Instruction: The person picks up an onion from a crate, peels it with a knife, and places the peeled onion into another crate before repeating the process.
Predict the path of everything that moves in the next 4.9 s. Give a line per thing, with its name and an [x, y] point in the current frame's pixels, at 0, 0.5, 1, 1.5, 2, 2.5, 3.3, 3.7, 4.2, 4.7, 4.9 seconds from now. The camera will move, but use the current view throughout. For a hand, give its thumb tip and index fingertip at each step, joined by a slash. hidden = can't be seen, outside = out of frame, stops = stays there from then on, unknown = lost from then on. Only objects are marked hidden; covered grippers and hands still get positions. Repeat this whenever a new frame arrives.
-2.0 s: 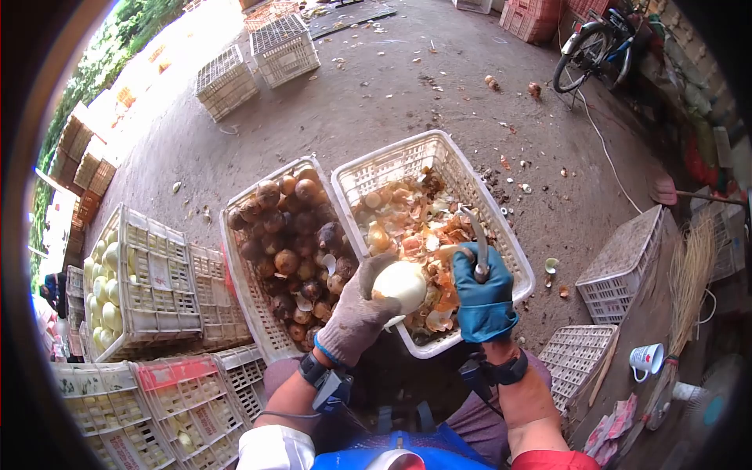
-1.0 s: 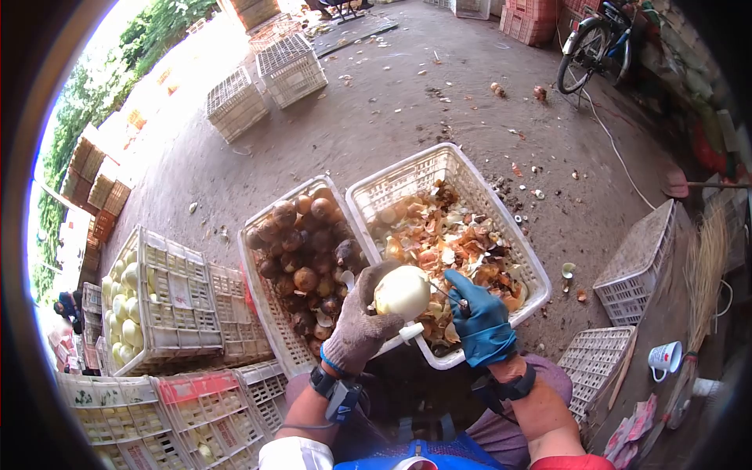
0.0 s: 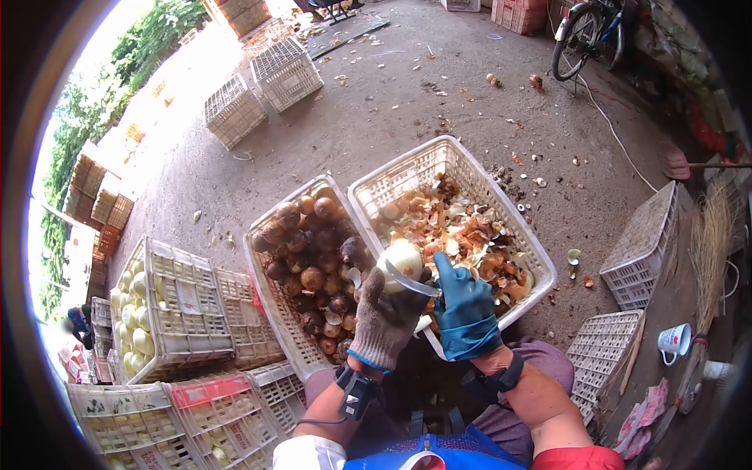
pale peeled onion: [401, 264] [394, 268] [420, 278] [421, 291] [429, 285] [430, 289] [404, 274] [400, 278] [395, 272] [407, 284] [418, 288]
curved knife: [415, 284] [464, 242] [481, 241] [447, 275] [469, 258] [497, 248] [447, 287] [461, 270] [440, 280] [455, 289] [459, 291]
left hand: [372, 271]/[400, 257] [370, 275]/[396, 257] [417, 299]/[405, 256] [426, 308]/[413, 261] [431, 294]/[418, 264] [421, 290]/[427, 266] [411, 283]/[403, 254] [417, 292]/[394, 252] [401, 289]/[387, 250] [418, 310]/[403, 257] [432, 319]/[416, 259]
right hand: [442, 292]/[440, 250] [443, 268]/[444, 260] [449, 273]/[441, 259] [447, 286]/[447, 257] [457, 277]/[455, 261] [484, 258]/[495, 231] [457, 290]/[451, 262] [455, 286]/[459, 273] [444, 290]/[443, 275] [463, 295]/[460, 272] [459, 297]/[459, 277]

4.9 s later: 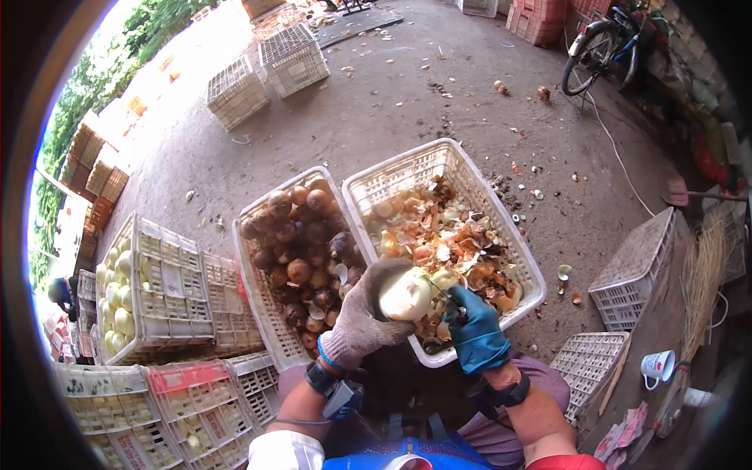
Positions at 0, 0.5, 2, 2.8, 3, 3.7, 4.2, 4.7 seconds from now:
pale peeled onion: [405, 295] [395, 286] [380, 276] [349, 263] [257, 272] hidden hidden hidden
curved knife: [447, 300] [429, 303] [406, 283] [449, 273] [458, 259] [434, 271] [458, 284] [458, 286]
left hand: [417, 328]/[406, 264] [413, 304]/[389, 259] [347, 268]/[391, 261] [327, 261]/[360, 250] [233, 276]/[259, 255] [206, 311]/[211, 309] [295, 287]/[281, 278] [311, 269]/[285, 271]
right hand: [446, 306]/[449, 286] [449, 303]/[444, 281] [427, 294]/[433, 250] [439, 274]/[437, 266] [440, 274]/[437, 266] [420, 298]/[417, 286] [437, 301]/[438, 288] [438, 302]/[439, 290]

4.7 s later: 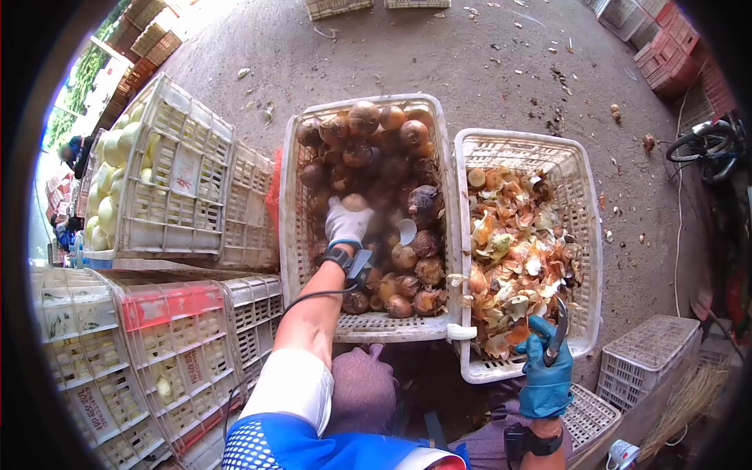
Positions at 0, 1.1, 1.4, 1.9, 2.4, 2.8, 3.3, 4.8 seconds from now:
onion with orange-brown skin: [353, 206] [525, 331] [524, 325] [515, 327] [513, 345] [522, 363] [518, 360] [526, 327]
curved knife: [559, 331] [546, 353] [546, 348] [542, 354] [536, 354] [541, 359] [535, 351] [614, 340]
left hand: [371, 211]/[337, 200] [539, 371]/[541, 308] [536, 364]/[537, 300] [531, 364]/[528, 303] [533, 380]/[528, 320] [543, 398]/[540, 339] [535, 378]/[537, 339] [528, 369]/[540, 299]
right hand: [533, 338]/[535, 322] [548, 365]/[555, 340] [549, 359]/[554, 336] [546, 364]/[549, 343] [547, 366]/[558, 337] [552, 361]/[560, 339] [549, 357]/[557, 333] [600, 347]/[618, 319]

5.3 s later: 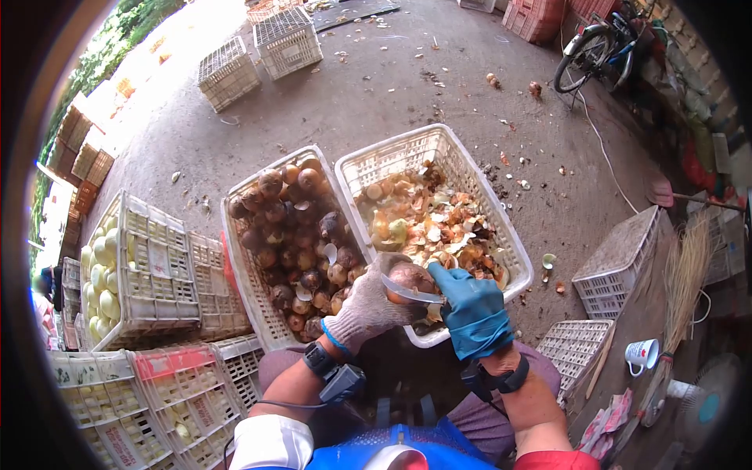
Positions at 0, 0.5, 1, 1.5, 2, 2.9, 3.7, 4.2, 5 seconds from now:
onion with orange-brown skin: [409, 283] [409, 288] [412, 291] [389, 262] [379, 256] [399, 268] [383, 253] [383, 250] [387, 247]
curved knife: [415, 294] [420, 298] [444, 291] [432, 276] [428, 278] [436, 261] [428, 271] [432, 266] [435, 271]
left hand: [422, 313]/[404, 263] [424, 316]/[403, 265] [428, 314]/[405, 265] [413, 291]/[384, 238] [395, 276]/[379, 237] [418, 295]/[398, 245] [395, 271]/[379, 235] [393, 263]/[379, 233] [379, 243]/[389, 233]
right hand: [451, 297]/[436, 264] [452, 300]/[443, 268] [459, 288]/[456, 266] [427, 298]/[419, 282] [437, 283]/[433, 262] [424, 275]/[433, 246] [441, 274]/[438, 248] [439, 272]/[439, 253] [432, 272]/[435, 251]

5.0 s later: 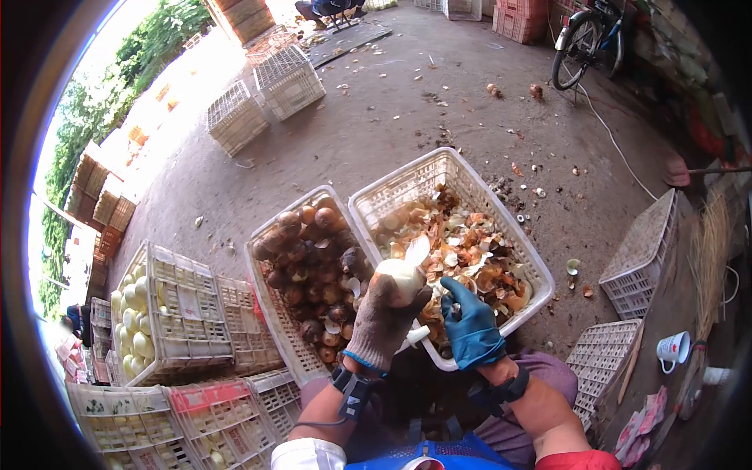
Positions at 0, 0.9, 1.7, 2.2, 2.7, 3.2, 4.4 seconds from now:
onion with orange-brown skin: [397, 282] [416, 287] [424, 305] [415, 304] [424, 293] [397, 289] [405, 289]
curved knife: [448, 298] [465, 276] [490, 252] [437, 300] [486, 254] [460, 290] [463, 271]
left hand: [389, 279]/[399, 267] [410, 287]/[417, 262] [419, 304]/[419, 264] [414, 298]/[408, 270] [436, 312]/[400, 242] [372, 285]/[389, 261] [424, 298]/[385, 246]
right hand: [445, 299]/[447, 279] [447, 291]/[456, 263] [466, 278]/[468, 283] [427, 302]/[425, 281] [453, 283]/[440, 272] [450, 289]/[450, 270] [442, 299]/[438, 287]

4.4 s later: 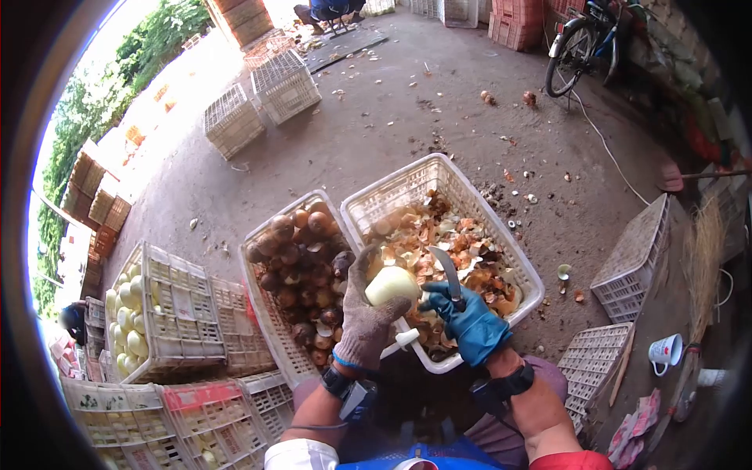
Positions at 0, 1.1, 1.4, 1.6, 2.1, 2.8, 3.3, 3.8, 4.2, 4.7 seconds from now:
onion with orange-brown skin: [392, 290] [419, 318] [416, 316] [414, 313] [415, 316] [410, 306] [394, 295] [383, 292] [387, 291] [380, 287]
curved knife: [450, 274] [448, 288] [433, 305] [431, 305] [457, 280] [496, 273] [425, 314] [444, 308] [428, 298] [443, 274]
left hand: [411, 300]/[374, 249] [435, 342]/[417, 272] [436, 324]/[411, 277] [433, 315]/[407, 274] [425, 325]/[410, 272] [418, 311]/[402, 272] [414, 308]/[372, 258] [407, 302]/[366, 256] [413, 301]/[361, 250] [404, 294]/[357, 249]
right hand: [429, 301]/[425, 290] [441, 311]/[440, 306] [441, 313]/[442, 308] [446, 311]/[446, 303] [438, 308]/[443, 294] [454, 297]/[463, 289] [448, 315]/[435, 288] [439, 313]/[434, 291] [444, 304]/[441, 280] [427, 296]/[427, 290]

